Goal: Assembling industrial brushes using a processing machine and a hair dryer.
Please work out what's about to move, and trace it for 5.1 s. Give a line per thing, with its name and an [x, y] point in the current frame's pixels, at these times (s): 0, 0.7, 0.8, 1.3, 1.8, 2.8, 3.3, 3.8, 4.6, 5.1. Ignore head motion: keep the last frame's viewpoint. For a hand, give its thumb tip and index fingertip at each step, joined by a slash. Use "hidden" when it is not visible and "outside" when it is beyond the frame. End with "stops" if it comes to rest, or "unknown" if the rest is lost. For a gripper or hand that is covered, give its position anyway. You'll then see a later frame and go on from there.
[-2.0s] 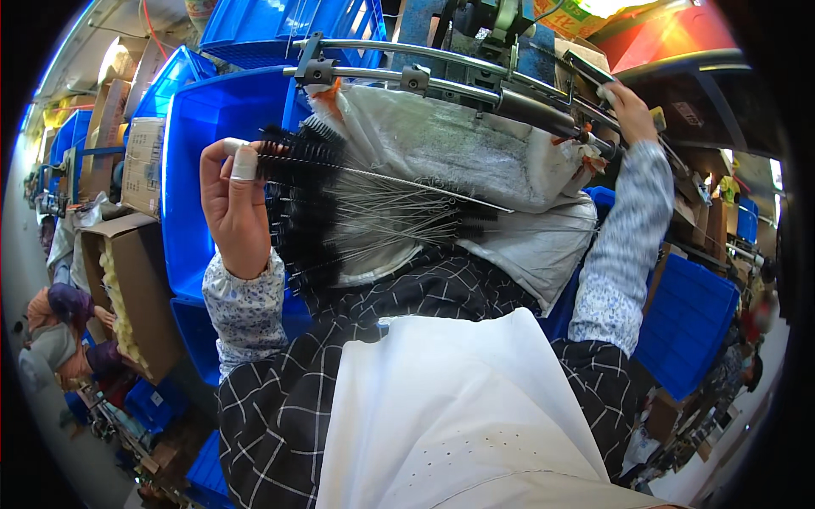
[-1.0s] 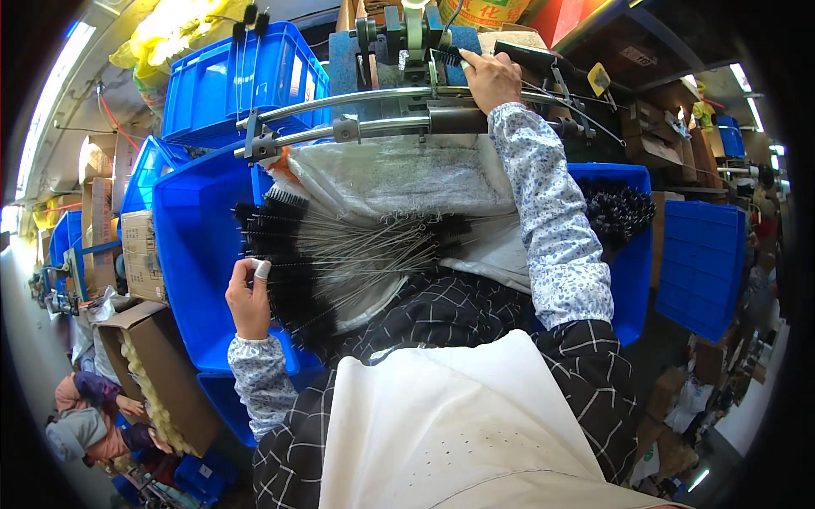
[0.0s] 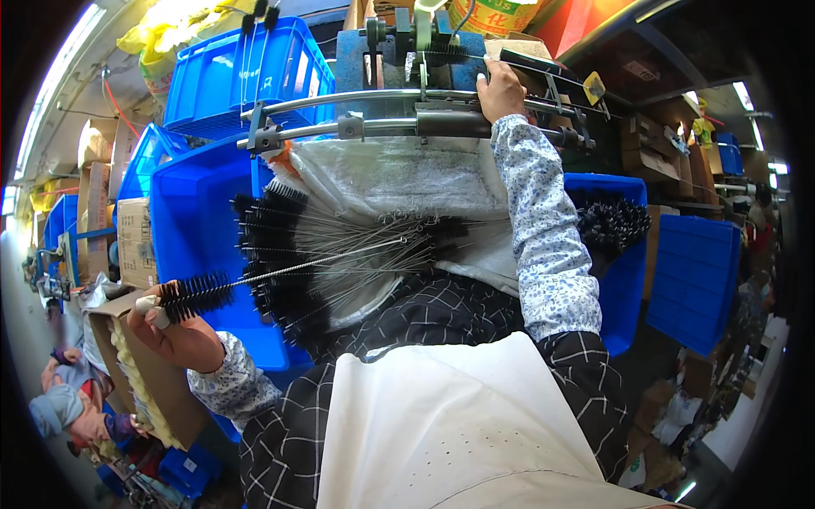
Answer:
black bristle wire brush: [499, 61] [459, 55] [478, 59] [532, 71] hidden hidden hidden hidden hidden hidden
black bristle wire brush: [270, 274] [289, 261] [281, 261] [332, 244] [428, 250] [529, 68] [499, 63] [463, 56] [537, 73] hidden
black bristle wire brush: hidden hidden hidden hidden hidden [286, 259] [264, 267] [270, 266] [308, 250] [425, 206]
sliding machine carriage with cylindrical handle: [455, 123] [405, 124] [431, 122] [478, 125] [478, 125] [478, 125] [454, 124] [411, 123] [480, 126] [480, 126]
left hand: [147, 317]/[143, 301] [173, 302]/[166, 282] [172, 303]/[165, 281] [212, 255]/[212, 238] [334, 238]/[334, 224] [175, 288]/[172, 273] [147, 310]/[144, 292] [150, 310]/[145, 292] [180, 260]/[179, 242] [305, 207]/[312, 194]
right hand: [482, 76]/[488, 58] [444, 68]/[446, 55] [464, 72]/[468, 57] [531, 68]/[526, 62] [404, 248]/[389, 239] [481, 68]/[473, 50] [481, 77]/[487, 59] [449, 69]/[448, 61] [527, 63]/[529, 57] [437, 210]/[420, 194]

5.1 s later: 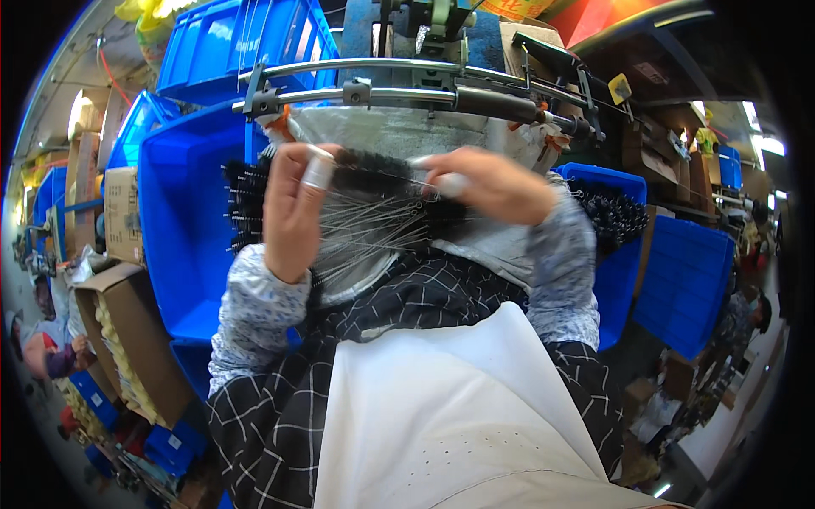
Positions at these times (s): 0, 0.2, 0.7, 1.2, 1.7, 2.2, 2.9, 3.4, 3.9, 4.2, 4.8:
black bristle wire brush: [439, 182] [485, 148] [545, 82] [550, 56] [530, 51] [506, 43] [532, 52] [563, 102] hidden hidden hidden
black bristle wire brush: hidden hidden hidden [340, 236] [243, 231] [267, 252] [283, 233] [343, 209] [539, 107] [545, 83] [543, 55]
sliding machine carriage with cylindrical handle: [495, 104] [495, 104] [495, 104] [495, 104] [482, 104] [455, 99] [484, 104] [491, 105] stops
left hand: [311, 173]/[319, 159] [286, 205]/[280, 192] [257, 232]/[252, 236] [266, 225]/[258, 235] [117, 278]/[109, 261] [122, 291]/[119, 272] [141, 265]/[143, 246] [219, 206]/[221, 185] [236, 208]/[229, 195] [245, 216]/[243, 218] [108, 283]/[101, 266]
right hand: [450, 187]/[431, 169] [447, 129]/[439, 117] [500, 53]/[499, 42] [504, 46]/[491, 31] [509, 62]/[518, 46] [487, 54]/[494, 37] [511, 58]/[514, 46] [564, 112]/[555, 102] [494, 84]/[488, 71] [500, 53]/[500, 43] [514, 61]/[521, 42]

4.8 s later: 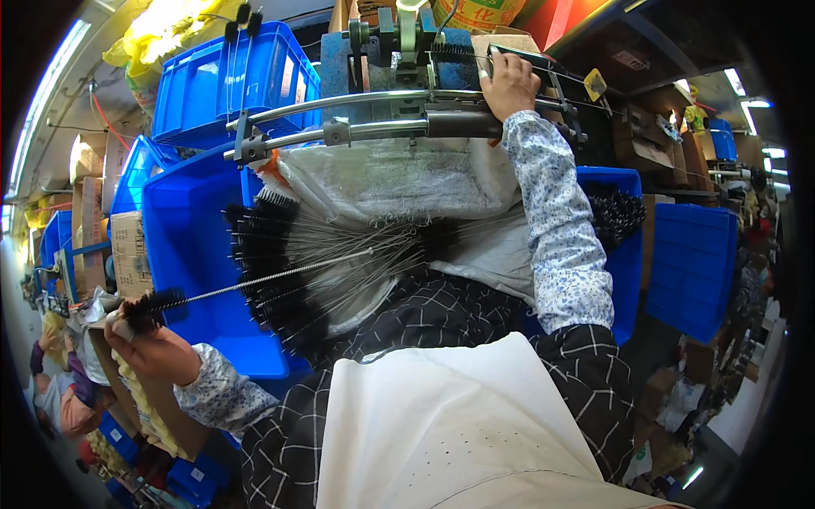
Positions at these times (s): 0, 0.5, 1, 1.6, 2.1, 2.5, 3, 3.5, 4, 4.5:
black bristle wire brush: [514, 64] [481, 59] [447, 54] [528, 66] hidden hidden hidden hidden hidden hidden
black bristle wire brush: [242, 284] [253, 302] [266, 289] [286, 269] [405, 213] [528, 105] [516, 80] [511, 62] [468, 57] [470, 56]
black bristle wire brush: hidden hidden hidden hidden hidden hidden [326, 282] [279, 279] [254, 295] [288, 273]
sliding machine carriage with cylindrical handle: [465, 123] [437, 123] [394, 127] [468, 124] [468, 124] [468, 124] [468, 124] [468, 124] [420, 124] [423, 123]
left hand: [122, 324]/[114, 309] [130, 323]/[119, 309] [135, 304]/[132, 286] [158, 279]/[157, 264] [288, 216]/[291, 208] [258, 287]/[249, 281] [264, 307]/[260, 308] [177, 323]/[173, 310] [152, 336]/[133, 330] [162, 307]/[166, 293]
right hand: [487, 74]/[491, 53] [467, 73]/[472, 54] [433, 66]/[432, 61] [512, 59]/[514, 52] [450, 200]/[435, 187] [477, 79]/[473, 66] [472, 67]/[463, 53] [489, 77]/[497, 60] [454, 73]/[458, 55] [458, 72]/[461, 57]

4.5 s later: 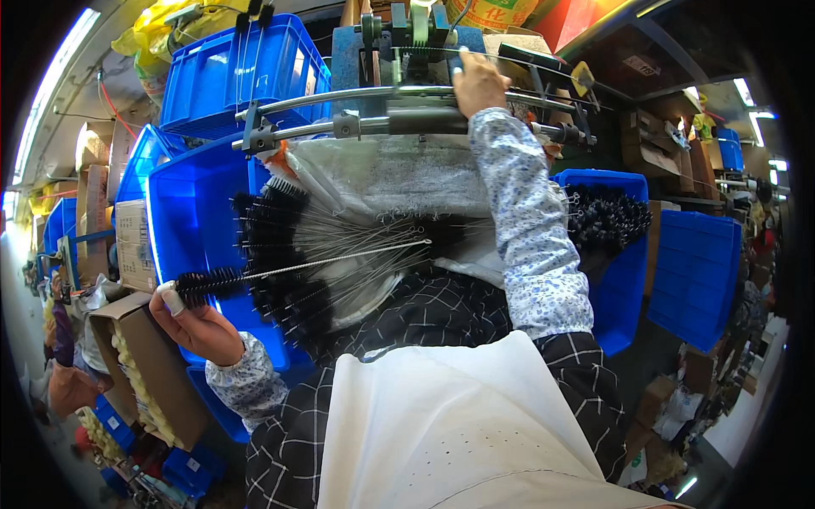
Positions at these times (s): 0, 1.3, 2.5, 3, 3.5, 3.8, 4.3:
black bristle wire brush: [290, 268] [531, 99] [518, 63] [487, 56] [455, 52] [460, 53] [518, 66]
black bristle wire brush: hidden hidden [250, 279] [257, 288] [265, 283] [272, 280] [288, 271]
sliding machine carriage with cylindrical handle: [428, 121] [477, 123] [470, 123] [442, 120] [403, 123] [404, 122] [475, 123]
left hand: [163, 301]/[168, 286] [271, 283]/[265, 280] [134, 328]/[119, 313] [137, 333]/[127, 313] [141, 324]/[131, 304] [143, 320]/[132, 299] [162, 294]/[163, 279]
right hand: [464, 70]/[468, 55] [481, 78]/[475, 64] [493, 75]/[503, 57] [471, 71]/[476, 53] [440, 66]/[442, 54] [443, 64]/[442, 55] [504, 67]/[507, 56]

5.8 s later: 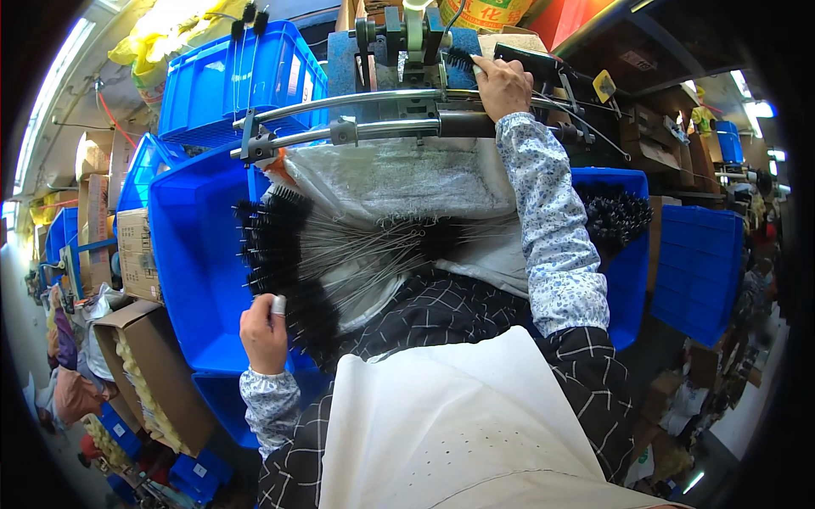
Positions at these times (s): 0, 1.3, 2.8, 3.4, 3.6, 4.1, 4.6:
black bristle wire brush: [530, 94] [492, 59] [565, 88] hidden hidden hidden hidden
black bristle wire brush: hidden [284, 295] [326, 248] [502, 139] [536, 98] [521, 69] [517, 62]
sliding machine carriage with cylindrical handle: [474, 125] [447, 124] [477, 126] stops
left hand: [278, 305]/[275, 304] [166, 347]/[168, 328] [200, 267]/[202, 254] [251, 263]/[244, 248] [255, 281]/[251, 280] [181, 299]/[180, 287] [152, 318]/[145, 305]
right hand: [477, 71]/[475, 61] [473, 74]/[479, 55] [547, 90]/[540, 82] [442, 121]/[432, 108] [483, 72]/[480, 59] [486, 63]/[470, 49] [495, 76]/[502, 58]

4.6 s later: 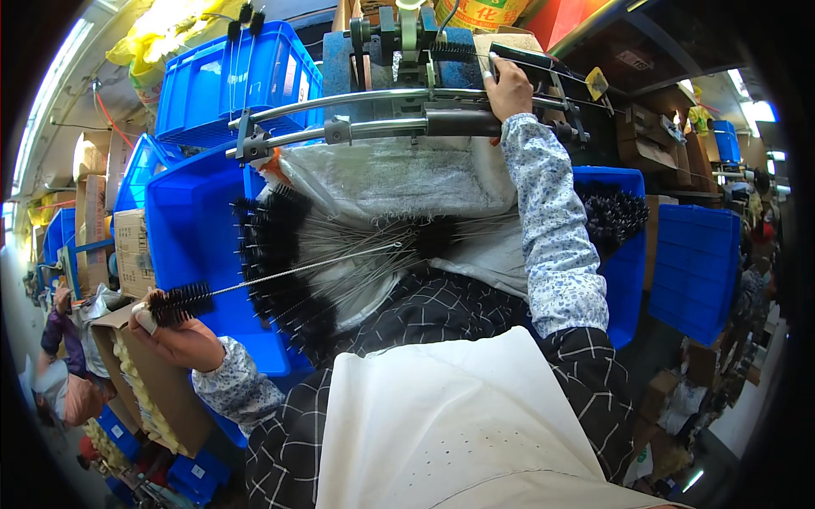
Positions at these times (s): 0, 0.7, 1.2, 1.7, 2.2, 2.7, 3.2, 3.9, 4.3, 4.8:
black bristle wire brush: [509, 60] [456, 54] [487, 57] [552, 81] hidden hidden hidden hidden hidden hidden
black bristle wire brush: [265, 279] [267, 281] [270, 279] [319, 240] [463, 162] [522, 93] [519, 91] [509, 60] [480, 56] [441, 54]
black bristle wire brush: hidden hidden hidden hidden hidden hidden [231, 296] [247, 297] [241, 304] [250, 297]
sliding machine carriage with cylindrical handle: [463, 122] [405, 125] [439, 123] [467, 123] [467, 123] [467, 123] [467, 123] [466, 121] [434, 122] [386, 125]
left hand: [147, 319]/[140, 306] [148, 325]/[137, 305] [150, 321]/[146, 303] [206, 247]/[210, 234] [277, 238]/[270, 221] [242, 246]/[239, 247] [127, 354]/[124, 332] [141, 343]/[140, 320] [138, 354]/[136, 331] [141, 346]/[140, 322]
right hand: [487, 74]/[494, 56] [438, 70]/[441, 53] [465, 72]/[472, 55] [536, 76]/[530, 67] [421, 156]/[412, 140] [472, 71]/[467, 58] [470, 70]/[464, 57] [489, 76]/[497, 57] [464, 72]/[469, 54] [420, 73]/[427, 54]

